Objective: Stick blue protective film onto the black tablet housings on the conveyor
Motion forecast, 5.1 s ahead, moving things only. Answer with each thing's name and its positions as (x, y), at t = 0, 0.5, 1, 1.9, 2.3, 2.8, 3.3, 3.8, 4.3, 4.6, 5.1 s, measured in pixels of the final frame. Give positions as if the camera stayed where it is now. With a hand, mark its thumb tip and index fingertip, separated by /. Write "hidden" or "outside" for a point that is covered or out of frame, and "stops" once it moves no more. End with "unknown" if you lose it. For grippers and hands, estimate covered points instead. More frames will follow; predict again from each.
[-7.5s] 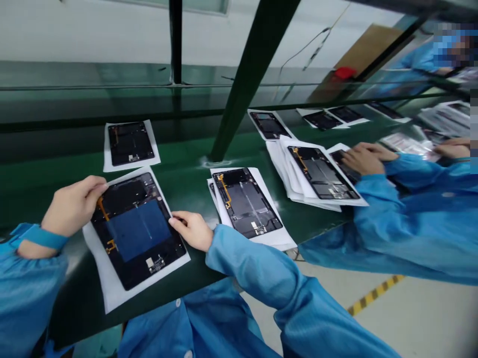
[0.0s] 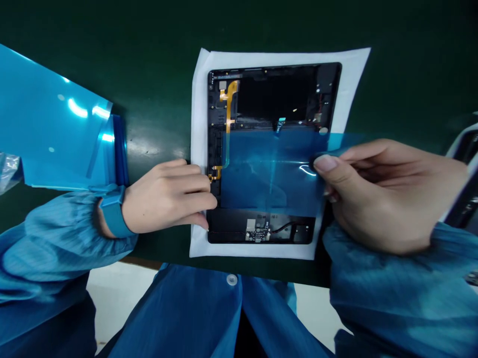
black tablet housing on white sheet: (269, 157) (269, 156) (268, 158) (269, 161) (254, 165) (250, 171) (248, 173) (247, 172) (247, 174) (249, 174) (253, 173)
blue protective film: (274, 171) (274, 170) (272, 171) (274, 167) (265, 171) (257, 187) (248, 180) (247, 179) (250, 178) (255, 180) (256, 178)
left hand: (216, 227)/(207, 205) (217, 227)/(208, 205) (216, 227)/(208, 204) (215, 229)/(212, 200) (230, 169)/(260, 163) (219, 169)/(231, 119) (205, 212)/(211, 120) stops
right hand: (307, 160)/(323, 160) (306, 160)/(323, 157) (305, 161)/(319, 158) (305, 160)/(320, 141) (334, 134)/(323, 132) (272, 174)/(262, 161) (205, 193)/(214, 134) (217, 182)/(236, 129) (212, 202)/(238, 142) (240, 207)/(256, 157) (248, 175)/(275, 127)

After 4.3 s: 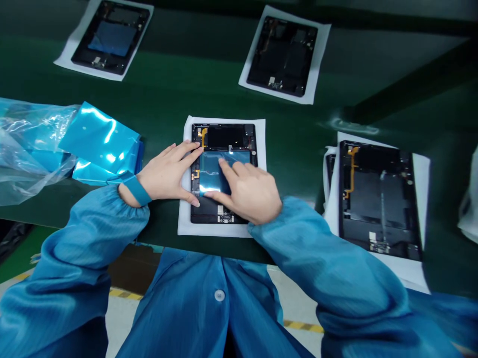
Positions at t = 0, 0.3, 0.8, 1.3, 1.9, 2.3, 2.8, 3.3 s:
black tablet housing on white sheet: (223, 173) (225, 172) (229, 172) (231, 173) (247, 175) hidden (341, 26) (279, 61)
black tablet housing on white sheet: (282, 57) (282, 57) (282, 57) (282, 57) (282, 57) (282, 57) (233, 46) hidden
blue protective film: (224, 172) (228, 172) (231, 174) (232, 174) (246, 172) (352, 107) (342, 24) (279, 63)
right hand: (204, 196)/(220, 161) (222, 196)/(231, 170) (226, 179)/(241, 154) (243, 206)/(244, 189) (252, 181)/(255, 158) (283, 144)/(273, 162) (371, 23)/(349, 56) (283, 65)/(255, 95)

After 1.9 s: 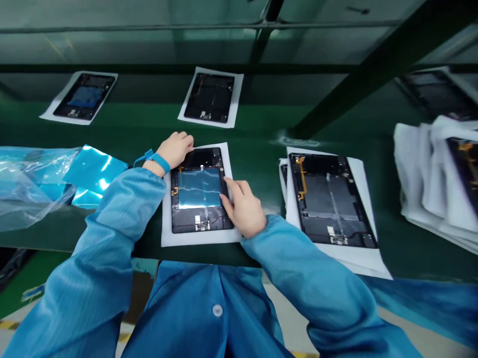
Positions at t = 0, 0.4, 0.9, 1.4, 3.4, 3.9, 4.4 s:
black tablet housing on white sheet: (200, 189) (213, 146) (261, 86) (204, 120) stops
black tablet housing on white sheet: (210, 97) (210, 97) (200, 99) hidden (208, 186) stops
blue protective film: (199, 187) (212, 152) (260, 85) (204, 121) stops
blue protective film: (96, 172) (96, 172) (96, 172) (96, 172) hidden (116, 238) (174, 240)
left hand: (191, 146)/(192, 149) (180, 102)/(180, 106) (178, 103)/(171, 104) unknown
right hand: (224, 193)/(226, 175) (239, 163)/(239, 177) (291, 77)/(287, 95) (231, 110)/(221, 128) (150, 284)/(164, 284) (128, 308)/(136, 287) (197, 241)/(183, 235)

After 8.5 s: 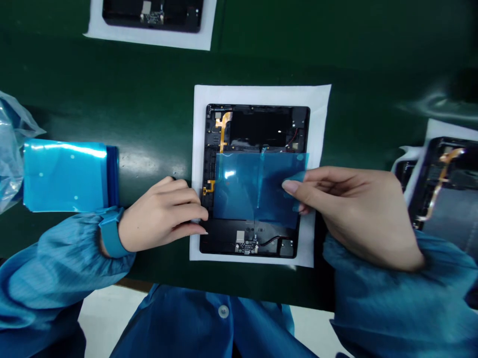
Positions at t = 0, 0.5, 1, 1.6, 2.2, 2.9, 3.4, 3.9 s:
black tablet housing on white sheet: (254, 180) (257, 182) (270, 191) (261, 198) (258, 202) (262, 193) (263, 197) hidden
blue protective film: (258, 187) (261, 189) (278, 196) (260, 198) (258, 204) (265, 202) (259, 193) (304, 144)
left hand: (207, 228)/(205, 217) (211, 224)/(213, 202) (235, 181)/(258, 175) (211, 215)/(213, 139) (215, 227)/(216, 140) (210, 221)/(213, 137) (240, 96)/(234, 72) unknown
right hand: (280, 189)/(290, 185) (281, 186)/(288, 169) (310, 159)/(298, 161) (225, 206)/(222, 173) (230, 215)/(231, 167) (276, 231)/(276, 178) (290, 191)/(299, 158) (310, 141)/(292, 155)

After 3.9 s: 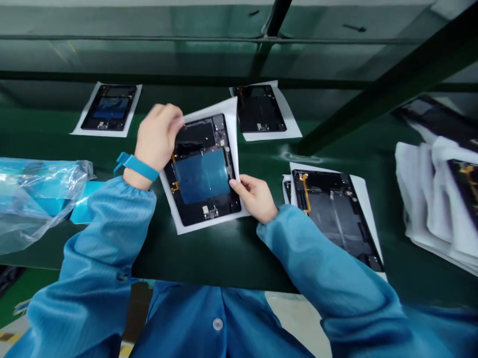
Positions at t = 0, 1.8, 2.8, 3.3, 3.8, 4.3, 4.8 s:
black tablet housing on white sheet: (203, 171) (160, 127) stops
black tablet housing on white sheet: (260, 108) (217, 209) (212, 208) (212, 208) (212, 208) (212, 208) (216, 203)
blue protective film: (203, 176) (161, 126) (161, 126) (161, 126) (161, 126) (161, 126) hidden
blue protective film: (90, 200) (107, 199) hidden hidden (174, 253) (212, 210) (222, 206)
left hand: (183, 122)/(180, 120) (104, 209)/(101, 212) unknown
right hand: (230, 178)/(232, 187) (243, 235)/(255, 246) unknown

